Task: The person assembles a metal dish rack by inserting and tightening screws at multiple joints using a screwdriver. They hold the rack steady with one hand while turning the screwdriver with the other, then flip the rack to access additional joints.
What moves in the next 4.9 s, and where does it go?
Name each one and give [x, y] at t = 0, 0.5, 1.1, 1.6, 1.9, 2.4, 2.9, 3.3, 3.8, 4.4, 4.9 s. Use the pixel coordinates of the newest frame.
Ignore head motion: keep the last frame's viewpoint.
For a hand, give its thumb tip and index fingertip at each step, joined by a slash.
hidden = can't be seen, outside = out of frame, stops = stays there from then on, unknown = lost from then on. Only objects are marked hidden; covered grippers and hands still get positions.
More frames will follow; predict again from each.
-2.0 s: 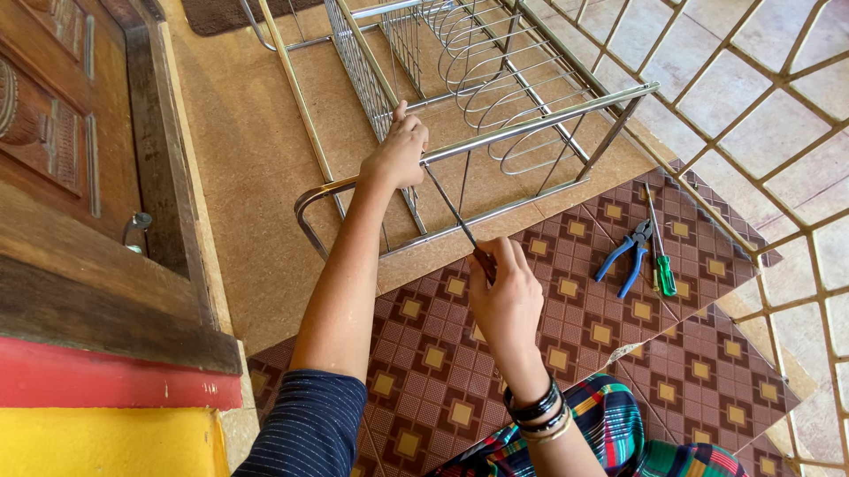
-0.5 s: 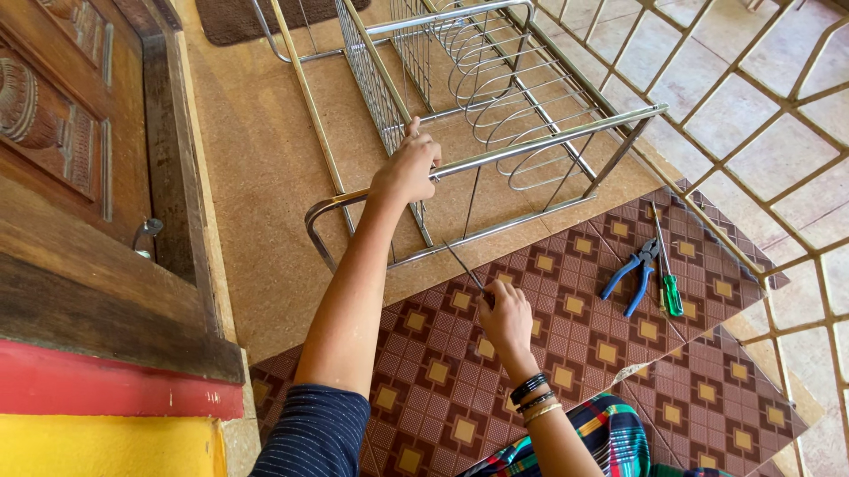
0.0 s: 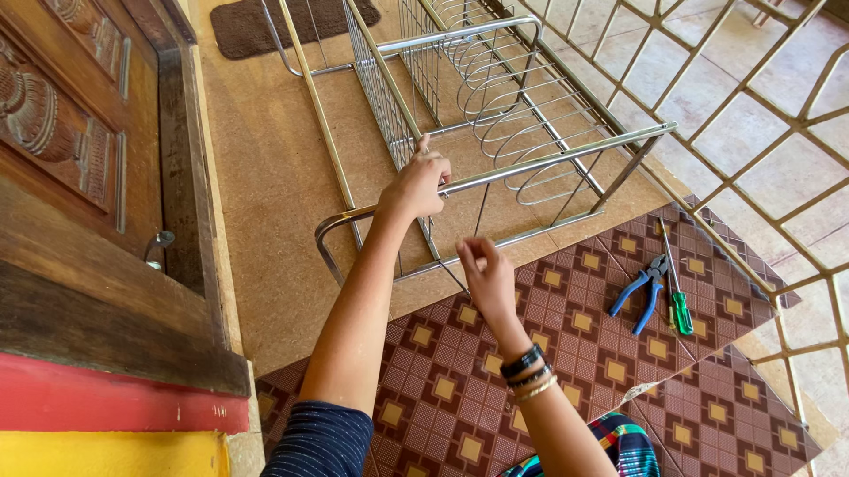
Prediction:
small silver screw: hidden [440, 191] [444, 191] [445, 191] [452, 233] [391, 320] [345, 385] stops
left hand: [422, 197]/[437, 190] [433, 198]/[444, 190] [438, 196]/[443, 189] [438, 194]/[444, 190] [435, 192]/[441, 188] [446, 196]/[442, 190] [469, 200]/[442, 198] [473, 274]/[460, 265] [429, 303]/[429, 300] [326, 371]/[321, 373] [333, 352]/[328, 342]
right hand: [460, 246]/[464, 247] [449, 208]/[451, 202] [453, 195]/[448, 210] [450, 199]/[456, 205] [457, 241]/[465, 246] [462, 287]/[461, 280] [467, 301]/[471, 296] [486, 316]/[500, 310] [485, 316]/[500, 313] [360, 361]/[363, 347] [354, 381]/[350, 335]

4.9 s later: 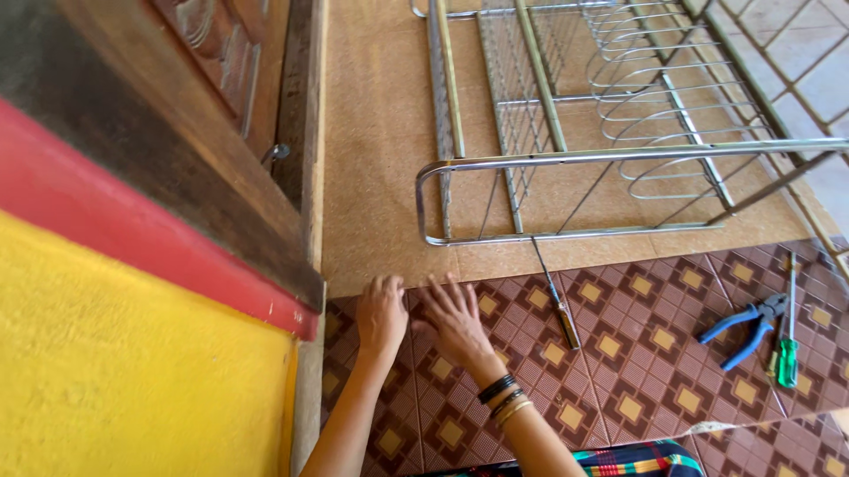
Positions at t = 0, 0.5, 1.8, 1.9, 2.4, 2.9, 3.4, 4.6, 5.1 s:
brown-handled screwdriver: [556, 295] [556, 295] [556, 295] [556, 295] [556, 295] [556, 295] [555, 286] [482, 285] [589, 288]
left hand: [400, 292]/[398, 283] [633, 207]/[651, 159] [596, 200]/[635, 167] [583, 222]/[605, 199] [494, 251]/[487, 235] [492, 248]/[486, 238] [492, 248]/[488, 239] [430, 232]/[429, 236] [553, 257]/[542, 243]
right hand: [414, 325]/[420, 282] [625, 215]/[667, 156] [652, 202]/[689, 140] [653, 204]/[687, 140] [661, 207]/[691, 143] [663, 207]/[698, 144] [550, 311]/[570, 290] [482, 308]/[489, 306] [564, 301]/[561, 306]

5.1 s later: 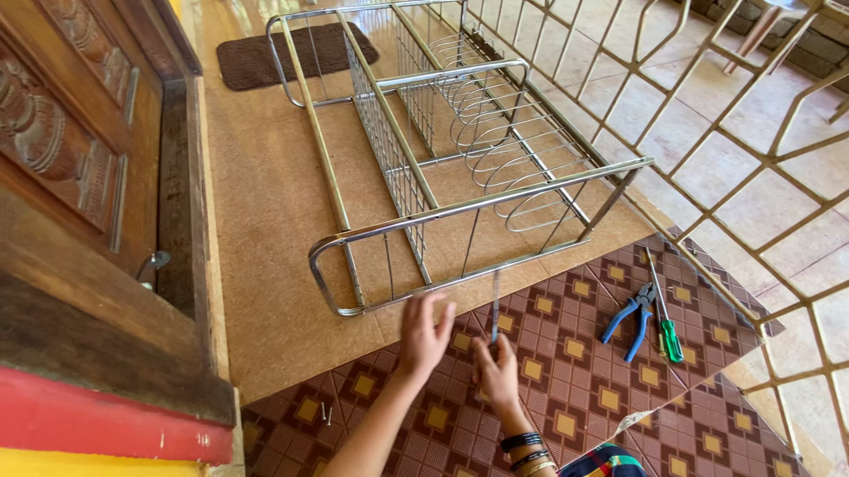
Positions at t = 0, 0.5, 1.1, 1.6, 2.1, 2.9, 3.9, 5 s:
metal dish rack: [446, 159] [435, 165] [390, 160] [363, 180] [361, 174] [372, 168] [372, 169] [362, 174]
brown-handled screwdriver: [495, 325] [569, 299] [596, 290] [641, 273] [691, 208] [672, 140] [641, 139] [604, 166]
left hand: [454, 305]/[442, 294] [537, 205]/[518, 186] [456, 198]/[426, 197] [437, 263]/[404, 252] [548, 244]/[551, 238] [554, 229]/[555, 225] stops
right hand: [478, 342]/[477, 347] [546, 318]/[543, 331] [572, 323]/[576, 297] [629, 303]/[642, 292] [670, 210]/[680, 201] [624, 135]/[653, 91] [617, 131]/[616, 97] [610, 97]/[599, 109]

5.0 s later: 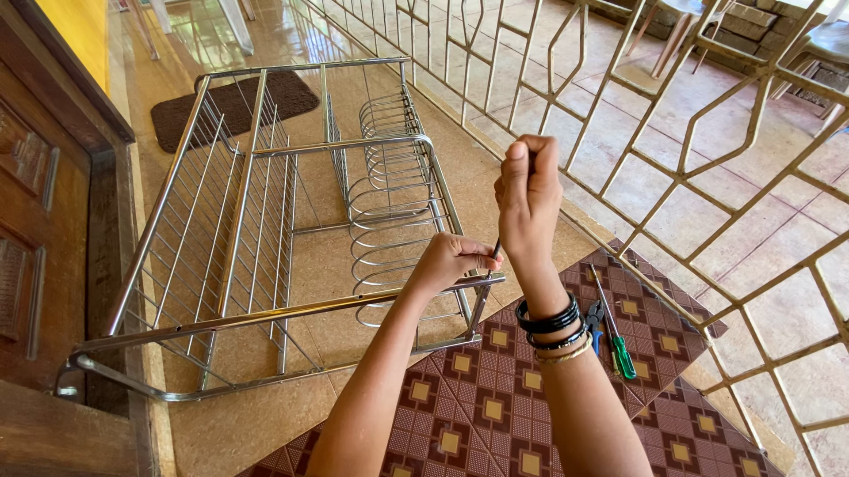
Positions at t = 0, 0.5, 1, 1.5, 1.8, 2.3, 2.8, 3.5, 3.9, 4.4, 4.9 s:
brown-handled screwdriver: [501, 236] [501, 205] [498, 208] [501, 208] [501, 209] [502, 207] [502, 210] [509, 211] [498, 215] [497, 212] [505, 211]
right hand: [517, 147]/[511, 158] [519, 125]/[517, 138] [526, 137]/[512, 139] [526, 139]/[510, 133] [497, 142]/[510, 142] [507, 139]/[512, 130] [510, 148]/[513, 134] [512, 153]/[526, 138] [485, 155]/[497, 144] [492, 156]/[510, 147] [505, 152]/[522, 147]

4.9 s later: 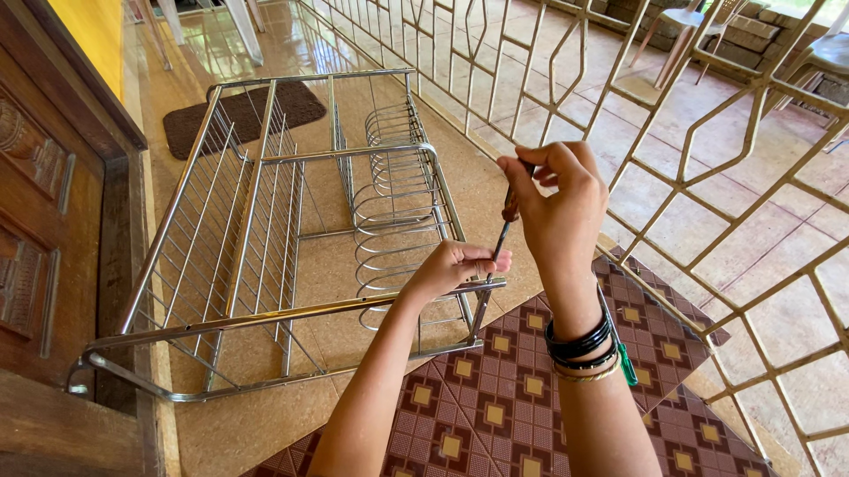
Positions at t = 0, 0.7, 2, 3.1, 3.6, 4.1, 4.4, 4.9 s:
right hand: [508, 162]/[525, 157] [503, 167]/[506, 158] [514, 160]/[512, 146] [508, 168]/[530, 161] [513, 159]/[518, 146] [528, 156]/[523, 142] [521, 162]/[521, 146] [528, 161]/[533, 158]

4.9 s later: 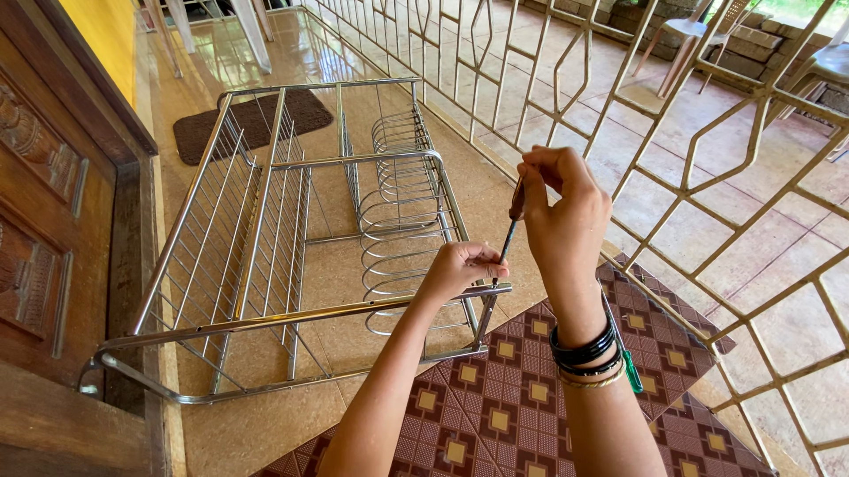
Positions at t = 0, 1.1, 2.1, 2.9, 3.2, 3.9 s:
brown-handled screwdriver: [513, 221] [508, 224] [515, 223] [564, 231] [593, 289] [529, 352]
left hand: [506, 273]/[501, 269] [505, 273]/[509, 265] [504, 271]/[507, 267] [513, 294]/[512, 273] [495, 290]/[513, 277] [502, 293]/[493, 282]
right hand: [528, 163]/[533, 160] [503, 176]/[517, 169] [502, 174]/[527, 158] [605, 193]/[619, 180] [674, 299]/[660, 304] [544, 368]/[545, 373]

